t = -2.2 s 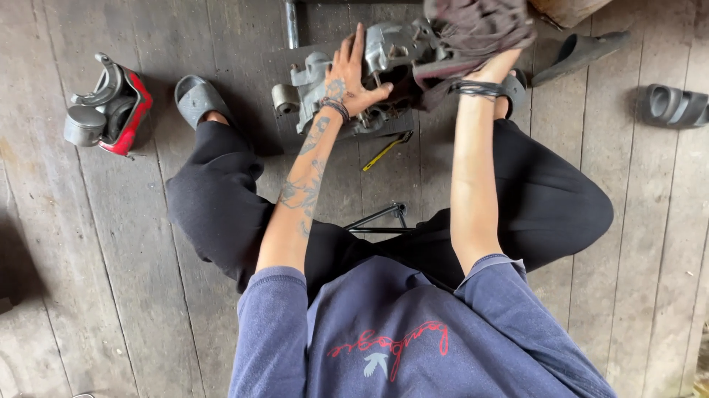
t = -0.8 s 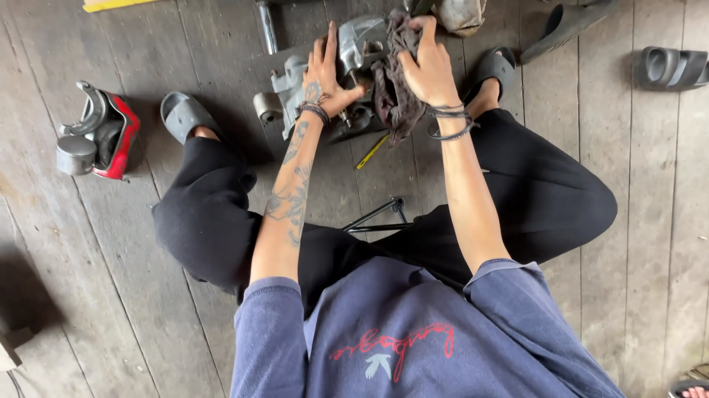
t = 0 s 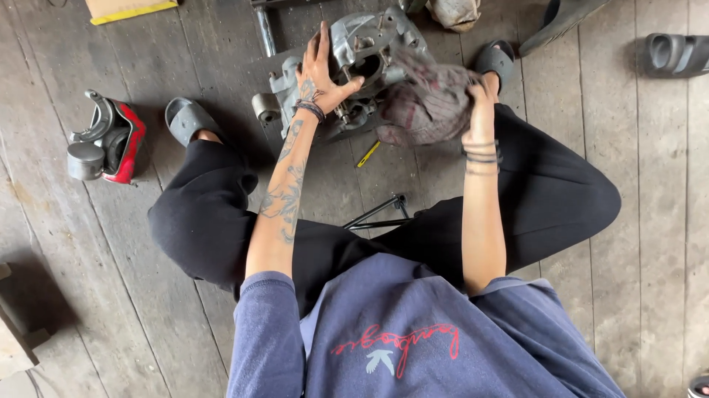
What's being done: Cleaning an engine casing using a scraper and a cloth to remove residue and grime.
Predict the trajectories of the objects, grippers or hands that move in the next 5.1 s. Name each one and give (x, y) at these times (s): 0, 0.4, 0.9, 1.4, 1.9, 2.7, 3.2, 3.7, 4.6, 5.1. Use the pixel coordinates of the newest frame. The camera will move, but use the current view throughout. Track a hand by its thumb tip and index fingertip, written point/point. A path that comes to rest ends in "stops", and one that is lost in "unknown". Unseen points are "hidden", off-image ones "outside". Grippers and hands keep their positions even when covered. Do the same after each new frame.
gray and maroon cloth: (427, 102) (389, 159) (264, 113) (243, 67) (225, 27) (273, 39) stops
yellow-handled wire brush: (370, 153) (370, 153) (370, 153) (370, 153) (370, 153) (386, 126) (377, 121) (366, 128) (354, 133) (335, 138)
left hand: (360, 83)/(324, 25) (388, 155)/(382, 107) (222, 69)/(209, 67) unknown
right hand: (469, 91)/(457, 81) (392, 142)/(391, 121) (429, 127)/(421, 125) (388, 149)/(386, 142) (380, 159)/(384, 159) (390, 126)/(390, 125) (364, 120)/(372, 127) (360, 122)/(365, 120) (347, 141)/(350, 138) (327, 140)/(329, 140)

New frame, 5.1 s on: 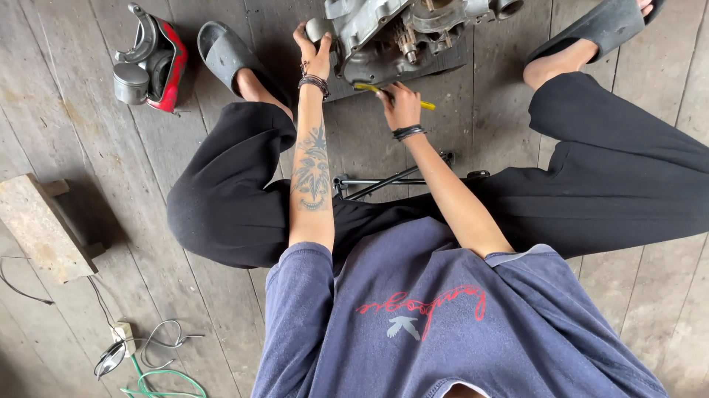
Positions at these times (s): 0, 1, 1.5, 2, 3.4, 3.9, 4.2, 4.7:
yellow-handled wire brush: (392, 96) (396, 98) (377, 87) (383, 80) (454, 32) (461, 18) (474, 30) (469, 10)
left hand: (328, 34)/(304, 19) (326, 33)/(303, 18) (327, 42)/(311, 25) (323, 36)/(308, 22) (320, 31)/(307, 24) (317, 34)/(303, 26) stops
right hand: (381, 92)/(383, 91) (382, 98)/(385, 99) (363, 89)/(366, 84) (368, 79)/(374, 81) (430, 25)/(431, 36) (428, 17)/(432, 29) (448, 23)/(449, 34) (461, 12)/(446, 25)

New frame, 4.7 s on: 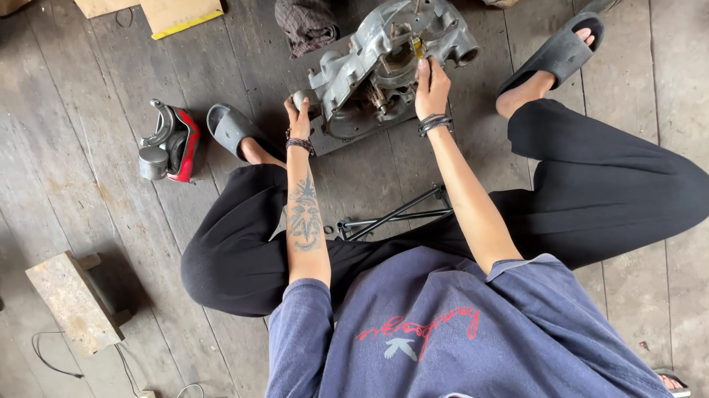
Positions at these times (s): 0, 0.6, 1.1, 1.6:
yellow-handled wire brush: (422, 62) (393, 62) (441, 71) (455, 60)
right hand: (420, 62)/(413, 73) (398, 64)/(397, 65) (437, 71)/(438, 84) (428, 64)/(442, 60)

